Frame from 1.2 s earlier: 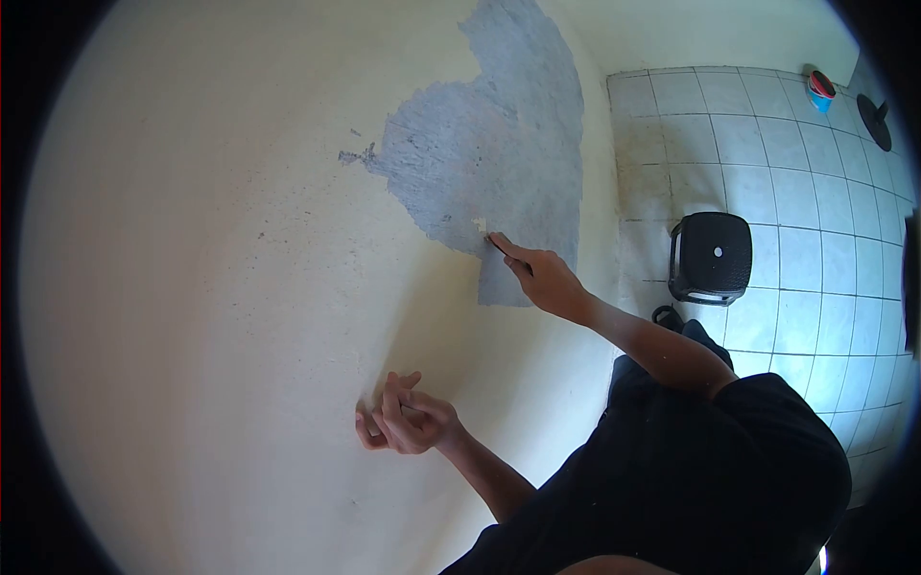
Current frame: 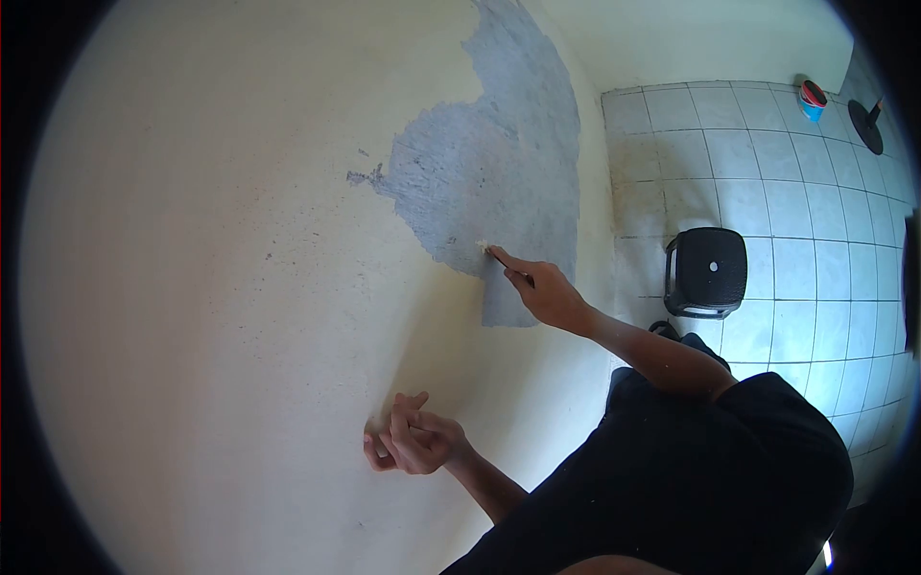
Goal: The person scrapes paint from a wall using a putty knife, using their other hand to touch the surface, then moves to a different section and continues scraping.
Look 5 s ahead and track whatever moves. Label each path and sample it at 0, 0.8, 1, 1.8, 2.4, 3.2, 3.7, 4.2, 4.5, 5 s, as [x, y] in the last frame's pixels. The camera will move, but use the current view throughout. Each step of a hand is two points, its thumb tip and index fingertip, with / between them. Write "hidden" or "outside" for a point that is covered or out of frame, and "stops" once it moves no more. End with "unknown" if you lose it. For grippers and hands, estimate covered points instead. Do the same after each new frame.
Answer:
metal putty knife: [505, 264] [508, 252] [508, 264] [506, 263] [508, 246] [503, 291] [556, 284] [512, 258] [517, 282] [520, 279]
right hand: [510, 273]/[496, 245] [512, 258]/[497, 233] [515, 272]/[499, 248] [514, 274]/[497, 252] [516, 259]/[501, 234] [508, 294]/[494, 270] [553, 276]/[550, 280] [523, 279]/[517, 242] [527, 306]/[517, 268] [533, 293]/[519, 269]

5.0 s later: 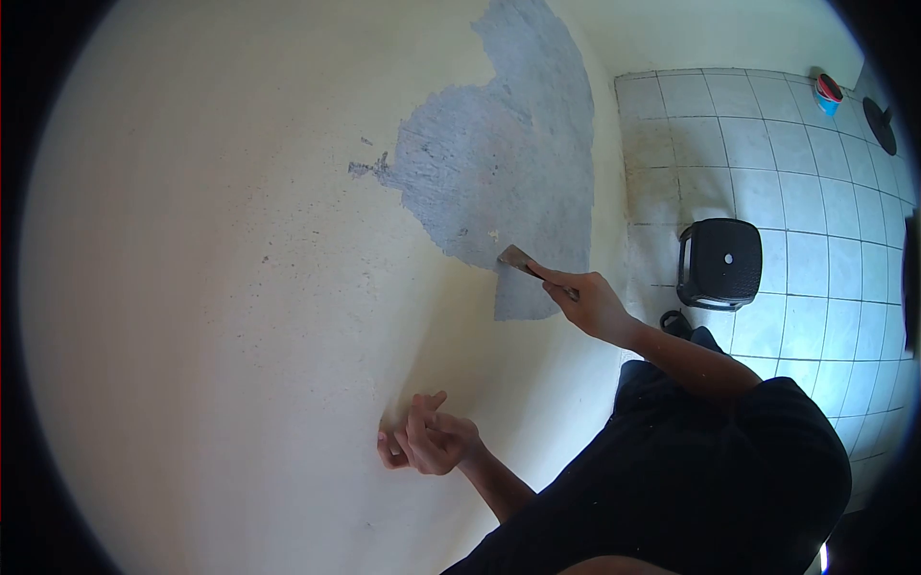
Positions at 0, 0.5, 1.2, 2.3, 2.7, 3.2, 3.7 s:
metal putty knife: [534, 272] [533, 270] [528, 260] [528, 252] [528, 248] [528, 251] [512, 178]
right hand: [547, 286]/[532, 261] [546, 285]/[530, 258] [544, 268]/[527, 239] [544, 264]/[528, 238] [547, 263]/[528, 235] [544, 267]/[526, 239] [527, 192]/[513, 166]

